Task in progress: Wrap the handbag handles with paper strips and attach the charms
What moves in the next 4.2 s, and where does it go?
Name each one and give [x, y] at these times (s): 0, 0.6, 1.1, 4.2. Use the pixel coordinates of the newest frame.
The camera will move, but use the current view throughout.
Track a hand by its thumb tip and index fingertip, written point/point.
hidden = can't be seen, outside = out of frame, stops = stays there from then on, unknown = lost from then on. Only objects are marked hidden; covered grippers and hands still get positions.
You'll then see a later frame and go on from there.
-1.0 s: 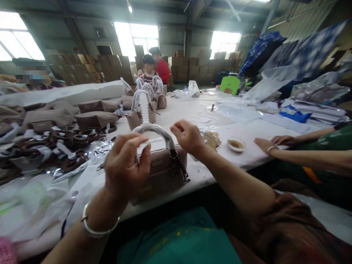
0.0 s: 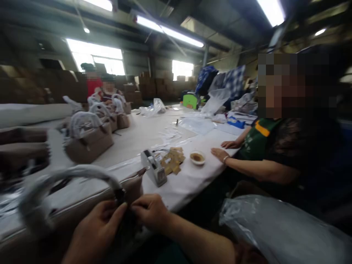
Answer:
taupe handbag with wrapped handles and charm: [77, 224] [74, 234] [71, 237] [97, 201]
right hand: [131, 211]/[126, 212] [133, 209]/[132, 209] [127, 223]/[129, 228] [191, 223]/[183, 216]

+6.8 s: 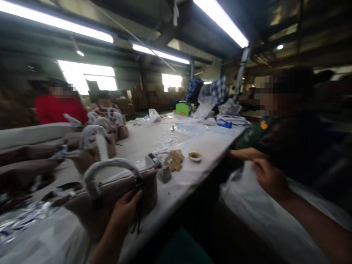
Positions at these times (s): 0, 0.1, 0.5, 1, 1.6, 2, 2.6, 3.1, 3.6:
taupe handbag with wrapped handles and charm: [113, 202] [110, 199] [114, 198] [117, 197] [116, 200] [119, 195] stops
white wrapping paper sheet: [250, 176] [229, 166] [195, 177] [163, 199] [160, 204] [161, 207] [149, 206] [145, 203] [139, 196]
left hand: [143, 192]/[142, 190] [142, 190]/[142, 187] [143, 192]/[144, 188] [146, 192]/[146, 191] [143, 194]/[144, 195] [147, 192]/[145, 193] [142, 192]/[139, 196] [138, 194]/[138, 197] [136, 199]/[138, 207]
right hand: [240, 155]/[235, 154] [242, 156]/[242, 157] [201, 152]/[202, 152] [166, 171]/[167, 172] [165, 175]/[166, 175] [165, 193]/[161, 191] [148, 194]/[145, 193] [144, 193]/[142, 190] [134, 198]/[135, 194]

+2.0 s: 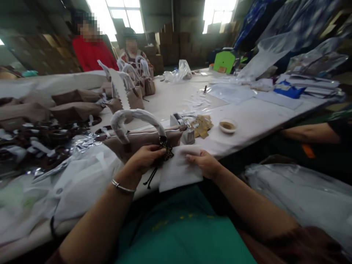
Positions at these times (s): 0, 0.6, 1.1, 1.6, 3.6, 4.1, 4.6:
white wrapping paper sheet: [180, 167] [169, 162] [166, 159] [160, 151] [164, 175] [165, 176] [166, 176]
left hand: [168, 150]/[166, 149] [163, 148]/[160, 151] [160, 149]/[160, 152] [157, 153]/[159, 160] [162, 156]/[166, 156] [163, 157]/[165, 157] [163, 156]/[164, 159]
right hand: [187, 156]/[183, 153] [169, 152]/[167, 150] [165, 150]/[164, 146] [155, 152]/[157, 149] [161, 152]/[162, 151] [165, 153]/[168, 157] [167, 155]/[165, 159]

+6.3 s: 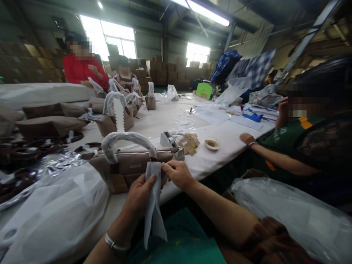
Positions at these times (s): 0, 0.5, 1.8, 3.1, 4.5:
white wrapping paper sheet: [153, 199] [154, 193] [152, 199] [153, 199] [156, 191]
left hand: [157, 175]/[158, 176] [159, 172]/[155, 173] [156, 173]/[155, 177] [156, 175]/[157, 178] [161, 203]/[161, 199]
right hand: [163, 163]/[164, 172] [179, 147]/[180, 147] [152, 171]/[152, 174] [154, 171]/[162, 171] [153, 196]/[153, 196]

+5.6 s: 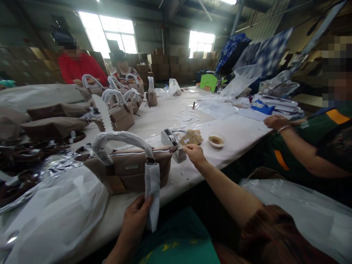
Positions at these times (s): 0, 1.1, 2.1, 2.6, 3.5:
left hand: [153, 197]/[153, 197] [144, 207]/[148, 209] [142, 204]/[144, 199] [142, 203]/[146, 200] [103, 167]/[98, 159]

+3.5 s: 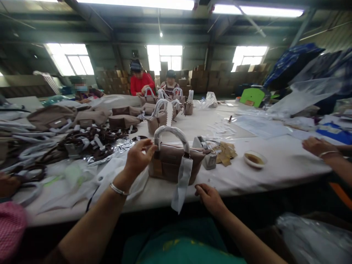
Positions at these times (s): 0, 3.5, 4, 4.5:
taupe handbag with wrapped handles and charm: [173, 163] [154, 130] [157, 122] [160, 114]
right hand: [197, 186]/[195, 193] [194, 104]/[193, 104] [180, 110]/[178, 112] [176, 105]/[176, 106]

